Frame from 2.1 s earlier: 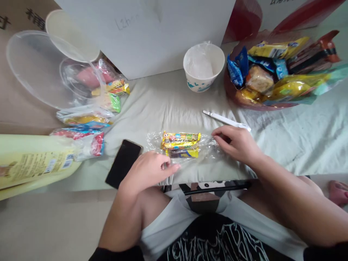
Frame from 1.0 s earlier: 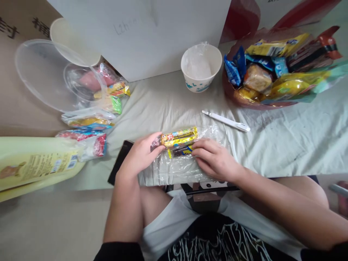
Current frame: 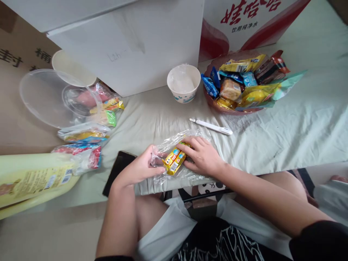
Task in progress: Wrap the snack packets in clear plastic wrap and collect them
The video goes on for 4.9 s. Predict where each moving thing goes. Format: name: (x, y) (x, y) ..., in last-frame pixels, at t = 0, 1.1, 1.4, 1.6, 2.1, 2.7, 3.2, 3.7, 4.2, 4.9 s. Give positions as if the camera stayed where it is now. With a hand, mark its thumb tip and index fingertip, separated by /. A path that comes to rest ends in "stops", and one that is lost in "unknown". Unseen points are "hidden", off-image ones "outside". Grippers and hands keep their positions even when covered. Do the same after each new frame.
bunch of yellow snack bars: (175, 158) (215, 133) (253, 121) (279, 67) (250, 79) stops
sheet of clear plastic wrap: (179, 152) (185, 150) (189, 147) (187, 149) (182, 144) (176, 136) (170, 134) (166, 134) (171, 134) (176, 138)
left hand: (166, 168)/(159, 158) (164, 153)/(165, 137) (164, 154)/(164, 138) (163, 155)/(164, 140) (163, 154)/(163, 138) (152, 138)/(145, 134) (140, 129)/(145, 125) (146, 131)/(141, 123) (171, 164)/(176, 148) (158, 167)/(166, 160)
right hand: (184, 158)/(176, 147) (199, 140)/(195, 131) (233, 124)/(220, 116) (256, 79)/(263, 61) (215, 139)/(213, 127) (200, 143)/(201, 146) (205, 136)/(205, 122) (198, 141)/(196, 143) (202, 139)/(203, 143) (211, 131)/(210, 134)

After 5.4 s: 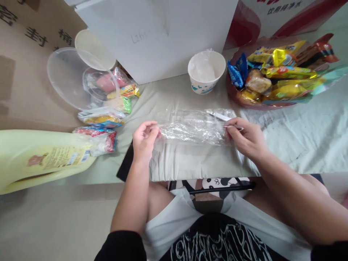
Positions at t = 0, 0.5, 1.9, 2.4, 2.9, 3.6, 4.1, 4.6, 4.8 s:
sheet of clear plastic wrap: (191, 129) (195, 132) (197, 131) (196, 128) (197, 131) (196, 184) (210, 134) (203, 132) (198, 130)
left hand: (159, 128)/(156, 125) (160, 123)/(159, 125) (163, 125)/(160, 127) (166, 126)/(164, 113) (166, 130)/(169, 118) (181, 171)/(183, 147) (188, 127)/(185, 113) (190, 132)/(193, 122) (189, 129)/(190, 119)
right hand: (227, 127)/(224, 129) (234, 120)/(231, 127) (236, 123)/(229, 120) (228, 126)/(224, 115) (228, 135)/(224, 119) (198, 171)/(193, 164) (211, 127)/(215, 131) (212, 129)/(230, 101) (209, 138)/(218, 108)

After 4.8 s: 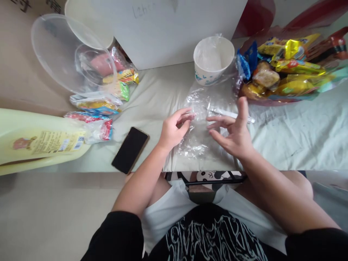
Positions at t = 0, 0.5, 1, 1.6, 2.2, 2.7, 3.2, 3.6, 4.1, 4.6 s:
sheet of clear plastic wrap: (199, 122) (202, 118) (195, 131) (199, 129) (200, 128) (205, 121) (206, 128) (206, 130) (217, 37) (219, 59)
left hand: (189, 121)/(192, 110) (190, 125)/(189, 125) (179, 110)/(182, 111) (196, 130)/(197, 124) (188, 131)/(189, 128) (195, 130)/(195, 120) (201, 126)/(202, 125) (205, 134)/(194, 130) (208, 55)/(212, 55) (230, 53)/(236, 45)
right hand: (209, 131)/(223, 100) (213, 131)/(218, 134) (205, 131)/(208, 131) (208, 129)/(211, 129) (209, 129)/(210, 128) (209, 131)/(214, 132) (207, 135)/(214, 115) (214, 133)/(214, 129) (218, 130)/(213, 128) (221, 132)/(213, 131)

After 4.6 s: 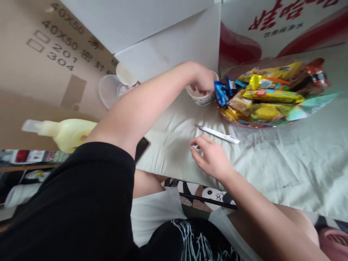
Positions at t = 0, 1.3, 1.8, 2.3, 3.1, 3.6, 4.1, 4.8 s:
white craft knife: (218, 134) (218, 134) (218, 134) (218, 134) (218, 134) (218, 134) (218, 134) (211, 133)
red and white snack packet in clear wrap: hidden (111, 127) (149, 123) (164, 130) (187, 140) (185, 143) (185, 134) (170, 124)
blue snack packet in clear wrap: (120, 136) (120, 136) (136, 127) (170, 142) (138, 122) (152, 116) (146, 116) (146, 116)
right hand: (193, 148)/(190, 147) (118, 128)/(117, 126) (151, 132)/(155, 126) unknown

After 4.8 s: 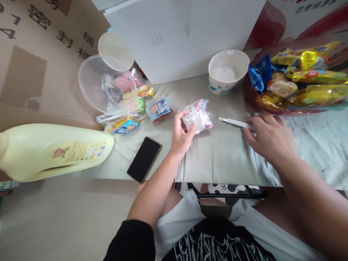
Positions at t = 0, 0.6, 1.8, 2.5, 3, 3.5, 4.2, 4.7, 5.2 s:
white craft knife: (240, 124) (227, 128) (228, 123) (234, 121) stops
red and white snack packet in clear wrap: (197, 117) (201, 118) (201, 124) (212, 138) (212, 139) (215, 139) (213, 137) (214, 135) (208, 128)
left hand: (196, 124)/(186, 111) (200, 127)/(188, 111) (204, 135)/(196, 118) (194, 128)/(192, 125) (194, 128)/(192, 125) (189, 127)/(188, 124) (184, 122)/(183, 125) (180, 122)/(178, 126) (178, 124)/(173, 114)
right hand: (243, 129)/(245, 127) (231, 130)/(227, 141) (231, 130)/(227, 124) (222, 140)/(215, 132) (227, 139)/(228, 141) (235, 138)/(231, 140) (233, 131)/(235, 137) (244, 134)/(240, 135) (248, 136)/(247, 136)

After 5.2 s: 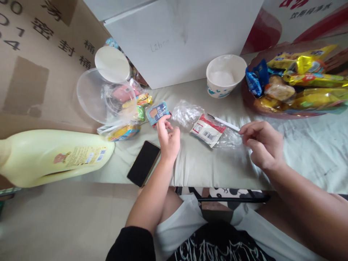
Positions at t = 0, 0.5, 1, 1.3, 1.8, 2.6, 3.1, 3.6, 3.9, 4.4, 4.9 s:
red and white snack packet in clear wrap: (207, 131) (209, 130) (207, 132) (207, 133) (207, 135) (205, 135) (205, 131) (204, 139) (206, 140) (208, 144) (212, 134)
left hand: (177, 128)/(172, 117) (190, 131)/(189, 117) (187, 128)/(189, 126) (190, 130)/(191, 121) (190, 129)/(193, 129) (188, 128)/(190, 129) (185, 125)/(186, 129) (183, 124)/(182, 128) (193, 132)/(191, 130) (183, 127)/(183, 126) (202, 148)/(197, 133)
right hand: (248, 139)/(246, 140) (220, 146)/(225, 142) (219, 144)/(223, 139) (227, 137)/(228, 139) (226, 138)/(225, 133) (229, 138)/(228, 138) (239, 132)/(236, 133) (231, 135)/(229, 129) (234, 132)/(230, 134) (232, 134)/(231, 136) (241, 123)/(239, 126)

